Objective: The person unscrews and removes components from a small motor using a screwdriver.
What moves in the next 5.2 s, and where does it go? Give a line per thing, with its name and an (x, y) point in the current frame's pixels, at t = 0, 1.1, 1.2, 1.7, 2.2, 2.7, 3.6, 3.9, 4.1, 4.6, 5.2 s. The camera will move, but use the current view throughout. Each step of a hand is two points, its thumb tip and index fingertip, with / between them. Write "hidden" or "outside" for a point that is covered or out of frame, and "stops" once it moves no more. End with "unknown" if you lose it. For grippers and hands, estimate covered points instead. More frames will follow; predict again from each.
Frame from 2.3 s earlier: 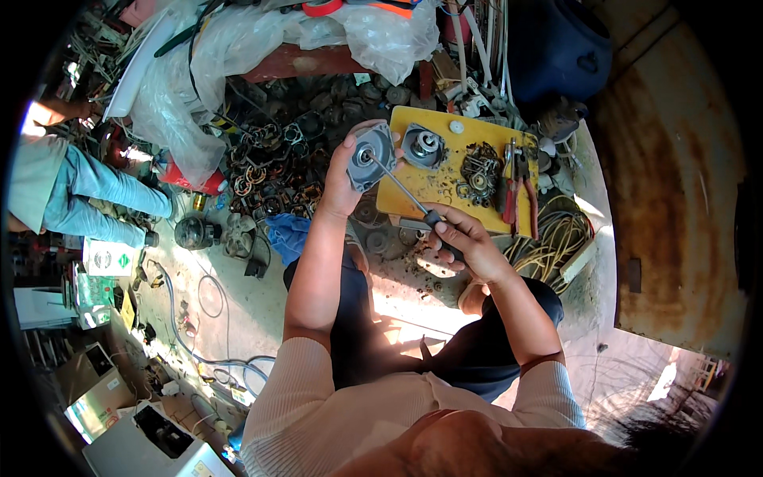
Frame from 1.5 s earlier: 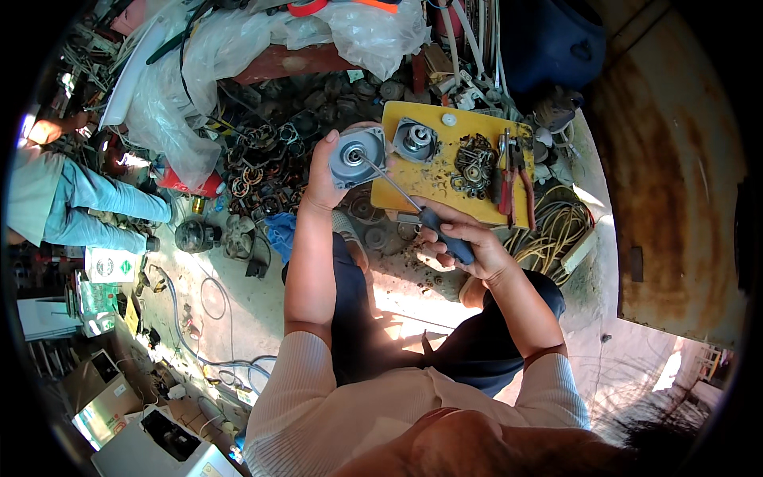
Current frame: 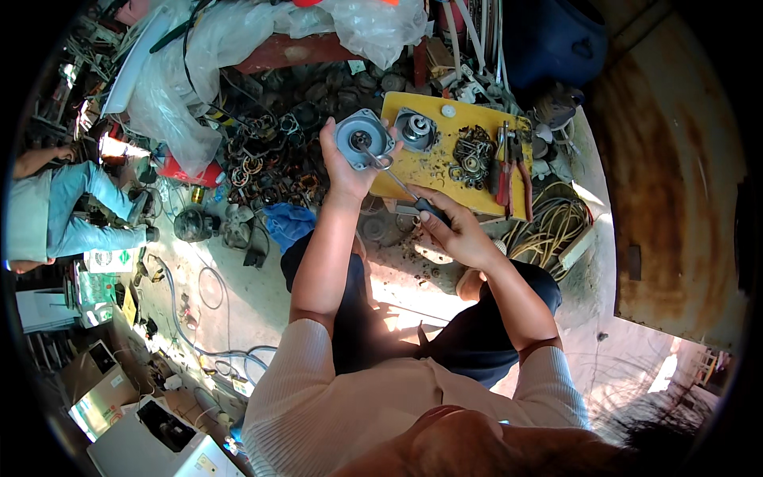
gray metal motor end cover: (362, 140) (449, 158) (446, 155) (453, 158) (449, 157) (445, 154) (437, 145) (437, 145) (437, 144) (403, 131) (405, 133)
black-handled screwdriver: (412, 196) (545, 185) (539, 181) (547, 184) (530, 180) (527, 173) (509, 172) (509, 173) (508, 172) (467, 166) (501, 163)
left hand: (329, 120)/(372, 115) (428, 119)/(471, 137) (426, 118)/(469, 136) (435, 120)/(475, 141) (426, 117)/(471, 134) (420, 116)/(464, 128) (406, 116)/(448, 118) (408, 118)/(446, 117) (417, 124)/(441, 114) (361, 115)/(407, 104) (366, 111)/(413, 107)
right hand: (423, 218)/(414, 192) (563, 206)/(564, 188) (558, 197)/(557, 182) (569, 201)/(566, 187) (554, 194)/(551, 182) (555, 181)/(549, 176) (534, 191)/(531, 172) (535, 201)/(529, 171) (533, 199)/(525, 171) (493, 192)/(484, 168) (522, 191)/(520, 165)

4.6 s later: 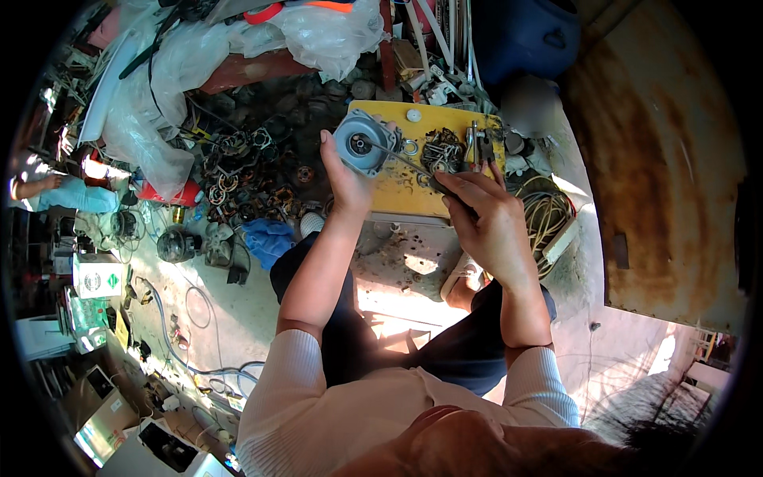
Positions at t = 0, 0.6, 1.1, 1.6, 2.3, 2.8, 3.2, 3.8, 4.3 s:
gray metal motor end cover: (362, 143) (365, 145) (404, 158) (420, 164) (396, 156) (382, 158) (383, 178) (373, 170) (369, 181)
black-handled screwdriver: (427, 175) (463, 168) (494, 188) (487, 191) (472, 182) (448, 181) (452, 189) (441, 182) (437, 196)
left hand: (318, 132)/(365, 115) (324, 126)/(372, 117) (374, 131)/(410, 129) (409, 143)/(421, 133) (359, 125)/(407, 126) (350, 132)/(394, 129) (364, 137)/(400, 140) (347, 130)/(386, 134) (357, 140)/(386, 144)
right hand: (456, 200)/(444, 176) (487, 196)/(483, 169) (524, 214)/(517, 185) (511, 212)/(504, 187) (503, 207)/(496, 179) (478, 203)/(469, 179) (482, 206)/(466, 188) (481, 202)/(460, 180) (474, 209)/(455, 196)

